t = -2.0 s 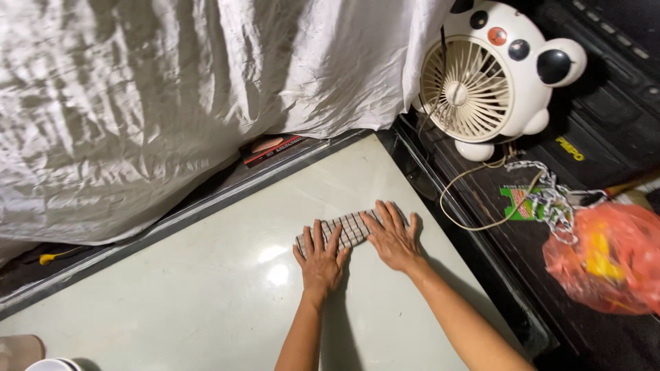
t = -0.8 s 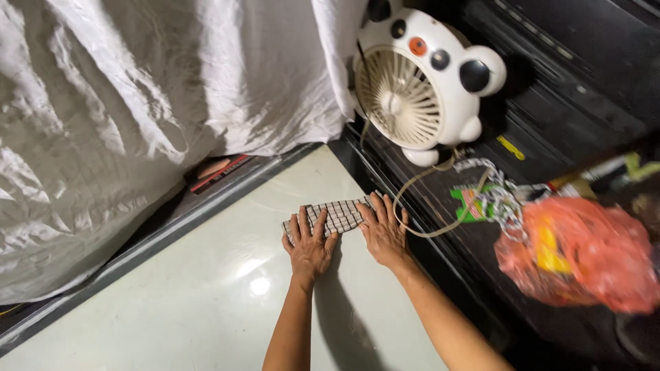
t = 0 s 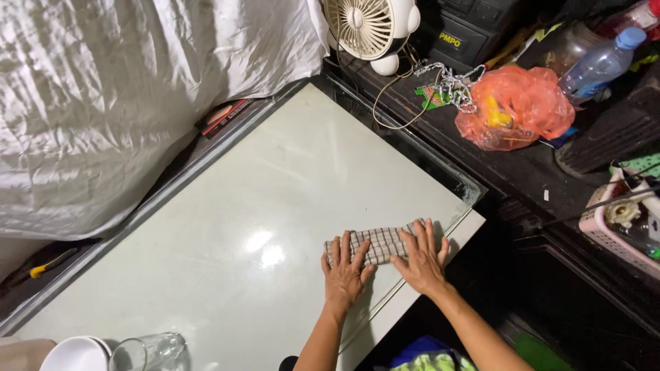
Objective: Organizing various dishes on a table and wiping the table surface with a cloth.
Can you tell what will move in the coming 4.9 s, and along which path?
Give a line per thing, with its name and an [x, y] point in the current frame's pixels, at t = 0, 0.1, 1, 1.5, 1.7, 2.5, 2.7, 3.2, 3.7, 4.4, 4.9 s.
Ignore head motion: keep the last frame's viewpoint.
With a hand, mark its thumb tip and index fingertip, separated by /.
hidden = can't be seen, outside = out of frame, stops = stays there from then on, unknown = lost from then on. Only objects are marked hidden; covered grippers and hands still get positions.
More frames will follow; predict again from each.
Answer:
checkered cloth: [377, 245] [371, 251] [359, 168] [402, 180] [411, 205] [337, 228] [322, 207] [309, 193] [330, 283] [309, 291] [278, 250]
left hand: [374, 267]/[367, 240] [370, 272]/[363, 247] [361, 183]/[349, 165] [406, 202]/[394, 179] [413, 231]/[404, 205] [339, 249]/[325, 229] [325, 226]/[311, 209] [311, 210]/[297, 197] [330, 305]/[314, 283] [314, 311]/[297, 290] [278, 261]/[262, 249]
right hand: [395, 257]/[403, 231] [382, 266]/[393, 237] [370, 174]/[367, 152] [416, 188]/[415, 165] [424, 216]/[424, 191] [350, 237]/[343, 211] [335, 214]/[327, 190] [321, 201]/[312, 178] [346, 297]/[334, 265] [325, 298]/[312, 273] [293, 255]/[280, 235]

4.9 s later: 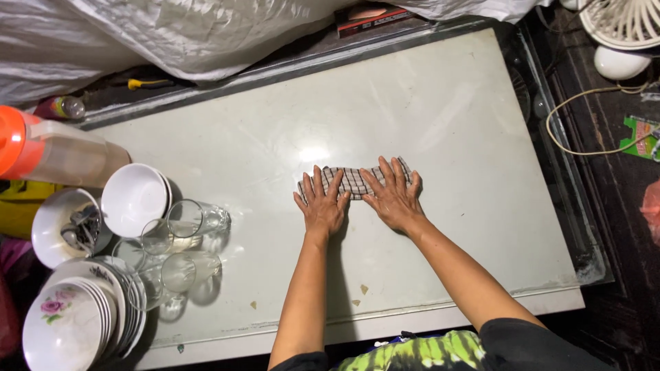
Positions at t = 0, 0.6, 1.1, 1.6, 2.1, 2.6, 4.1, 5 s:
checkered cloth: [354, 183] [327, 263] [312, 288] [303, 226] [301, 246] [299, 277] [306, 234] [406, 176]
left hand: [348, 193]/[339, 171] [319, 280]/[311, 252] [308, 309]/[297, 278] [297, 238]/[289, 212] [296, 263]/[285, 237] [293, 297]/[285, 268] [303, 256]/[293, 226] [399, 197]/[394, 170]
right hand: [365, 198]/[364, 171] [341, 285]/[338, 253] [315, 318]/[305, 289] [301, 246]/[294, 219] [309, 283]/[301, 250] [308, 314]/[300, 280] [322, 251]/[311, 229] [431, 189]/[426, 163]

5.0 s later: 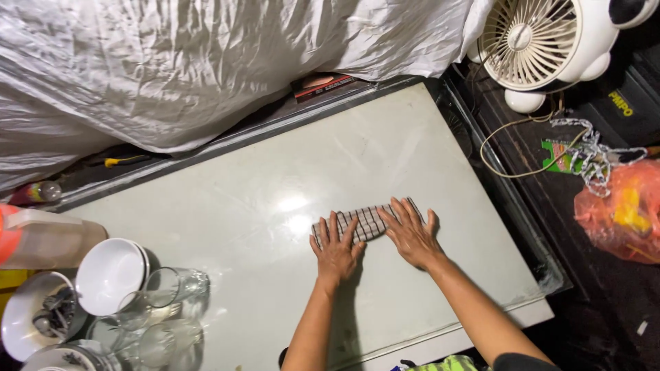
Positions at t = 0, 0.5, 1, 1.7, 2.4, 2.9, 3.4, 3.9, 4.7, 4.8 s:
checkered cloth: [366, 224] [413, 226] [425, 213] [393, 101] [416, 126] [451, 207] [460, 284] [392, 249] [334, 130] [331, 128]
left hand: [363, 244]/[355, 219] [415, 252]/[403, 224] [427, 243]/[415, 216] [392, 115]/[384, 98] [413, 144]/[405, 123] [446, 230]/[442, 203] [451, 312]/[454, 281] [387, 273]/[377, 247] [330, 143]/[319, 129] [328, 138]/[316, 125]
right hand: [390, 232]/[381, 209] [448, 229]/[435, 212] [435, 226]/[435, 200] [403, 107]/[405, 85] [425, 134]/[433, 111] [463, 219]/[474, 195] [467, 297]/[483, 270] [400, 262]/[406, 233] [341, 139]/[342, 117] [339, 136]/[339, 114]

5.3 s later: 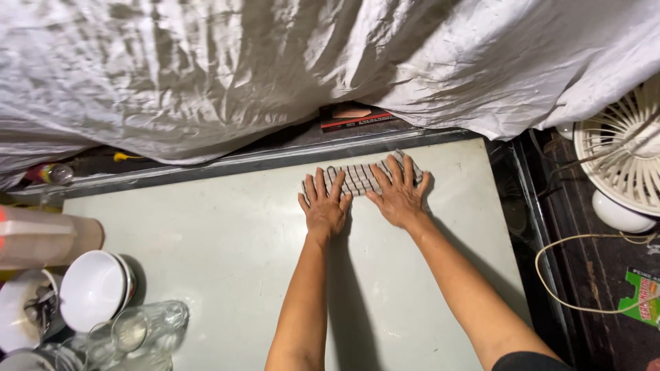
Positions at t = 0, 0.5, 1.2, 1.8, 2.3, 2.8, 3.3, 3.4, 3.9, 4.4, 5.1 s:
checkered cloth: [360, 179] [363, 289] outside outside [305, 366] outside outside outside outside outside [329, 350]
left hand: [349, 194]/[340, 172] [349, 310]/[341, 280] outside outside/[299, 366] outside/[290, 352] outside outside outside/[256, 367] outside/[263, 367] outside outside/[316, 335]
right hand: [368, 192]/[374, 166] [373, 312]/[381, 275] outside outside outside/[308, 359] outside outside outside outside outside [346, 370]/[348, 333]

